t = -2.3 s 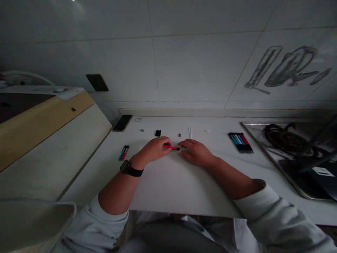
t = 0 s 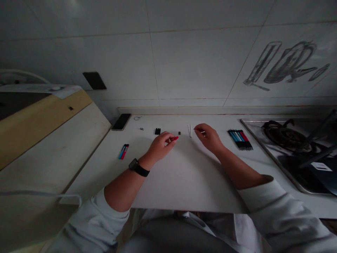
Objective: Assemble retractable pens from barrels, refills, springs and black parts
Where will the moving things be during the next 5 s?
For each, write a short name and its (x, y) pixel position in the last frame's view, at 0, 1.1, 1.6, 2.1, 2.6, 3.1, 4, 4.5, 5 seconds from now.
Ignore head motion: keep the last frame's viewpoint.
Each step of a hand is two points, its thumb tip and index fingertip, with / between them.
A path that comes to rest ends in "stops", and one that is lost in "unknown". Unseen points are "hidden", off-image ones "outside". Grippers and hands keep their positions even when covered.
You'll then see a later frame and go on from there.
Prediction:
red pen barrel: (174, 139) (180, 143) (188, 148) (193, 159) stops
left hand: (176, 141)/(176, 140) (181, 146)/(179, 140) (173, 138)/(173, 135) (153, 130)/(152, 123) (142, 133)/(144, 128) (144, 133)/(145, 132) (142, 132)/(144, 133) (154, 128)/(155, 127) (151, 123)/(151, 124)
right hand: (196, 131)/(195, 131) (183, 142)/(183, 141) (186, 140)/(186, 140) (189, 150)/(190, 151) (187, 145)/(189, 146) (188, 144)/(188, 145) (188, 144)/(187, 146) (175, 138)/(172, 135) (166, 132)/(161, 130)

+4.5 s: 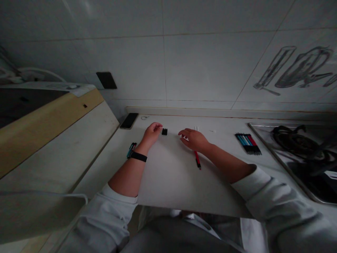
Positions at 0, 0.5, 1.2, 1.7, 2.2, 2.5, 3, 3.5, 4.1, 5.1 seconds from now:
black pen grip section: (166, 131) (166, 131) (175, 130) (194, 131) (192, 136) (190, 137) (188, 139) stops
left hand: (161, 128)/(162, 127) (159, 124)/(158, 124) (160, 124)/(159, 124) (175, 129)/(173, 129) (181, 136)/(180, 135) (182, 136)/(181, 137) (183, 137)/(182, 140) (184, 137)/(182, 143) (182, 138)/(182, 139) (182, 138)/(182, 139)
right hand: (182, 139)/(179, 136) (172, 133)/(167, 130) (177, 132)/(175, 130) (195, 134)/(192, 133) (195, 138)/(192, 135) (193, 139)/(192, 137) (192, 140)/(191, 138) (193, 141)/(190, 139) (190, 143)/(189, 138) (190, 144)/(189, 141)

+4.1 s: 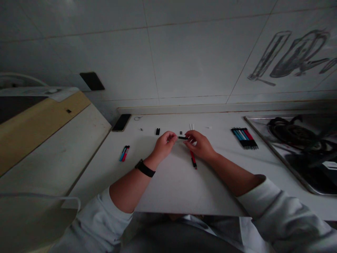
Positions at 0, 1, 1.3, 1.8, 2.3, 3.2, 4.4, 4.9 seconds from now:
left hand: (177, 137)/(176, 138) (177, 138)/(176, 138) (178, 140)/(178, 138) (176, 138)/(176, 137) (176, 137)/(176, 137) (177, 139)/(178, 139) (182, 143)/(183, 142) (180, 141)/(180, 138)
right hand: (185, 142)/(184, 137) (185, 143)/(184, 140) (186, 141)/(184, 139) (186, 137)/(183, 133) (187, 137)/(184, 135) (191, 138)/(187, 138) (185, 140)/(183, 139) (201, 130)/(198, 127)

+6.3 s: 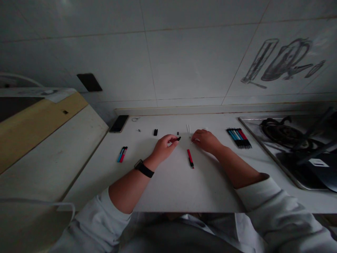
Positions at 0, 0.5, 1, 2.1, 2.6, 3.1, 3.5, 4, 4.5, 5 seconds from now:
red pen barrel: (190, 158) (190, 158) (190, 158) (192, 157) (192, 131) (195, 130) (189, 135) (187, 138) stops
black pen grip section: (177, 140) (176, 140) (178, 141) (172, 134) (173, 135) (175, 137) (176, 137) (178, 139) (178, 140) (175, 139)
white pen refill: (190, 130) (187, 135) (184, 140) (174, 126) (180, 128) (183, 132) (181, 136) hidden hidden hidden
right hand: (195, 141)/(192, 142) (190, 136)/(187, 138) (187, 139)/(184, 141) (186, 155)/(192, 156) (192, 135)/(189, 132) (195, 131)/(191, 129) (190, 136)/(187, 134) (188, 139)/(185, 137) stops

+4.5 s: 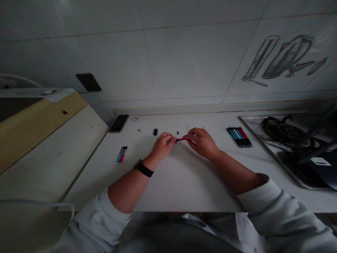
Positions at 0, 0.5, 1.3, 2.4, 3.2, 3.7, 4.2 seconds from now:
red pen barrel: (185, 139) (185, 139) (186, 137) (185, 131) (184, 130) (186, 134) (186, 133)
black pen grip section: (177, 140) (175, 139) (178, 138) (174, 134) stops
left hand: (175, 137)/(176, 142) (176, 139)/(175, 136) (175, 138)/(174, 140) (172, 136)/(171, 136) stops
right hand: (186, 139)/(183, 138) (186, 139)/(183, 138) (187, 137)/(184, 137) (191, 133)/(191, 126) (194, 130)/(193, 124) (190, 134)/(188, 134) (191, 133)/(189, 133)

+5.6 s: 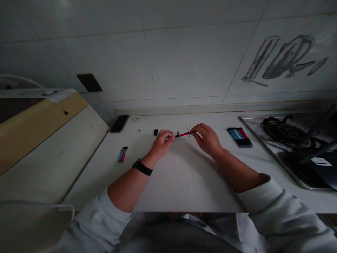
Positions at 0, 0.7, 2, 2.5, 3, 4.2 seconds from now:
red pen barrel: (186, 134) (186, 134) (210, 125) (209, 126) (210, 126) (233, 135)
black pen grip section: (177, 136) (176, 136) (208, 136) (207, 137) (208, 137) (237, 143)
silver pen tip cone: hidden (172, 136) (206, 142) (206, 143) (207, 143) hidden
left hand: (174, 137)/(174, 139) (173, 137)/(173, 137) (182, 146)/(181, 147) (183, 148)/(182, 149) stops
right hand: (192, 133)/(190, 133) (191, 133)/(190, 131) (212, 115)/(213, 113) (211, 116)/(212, 114) (211, 117)/(213, 115) (228, 127)/(226, 126)

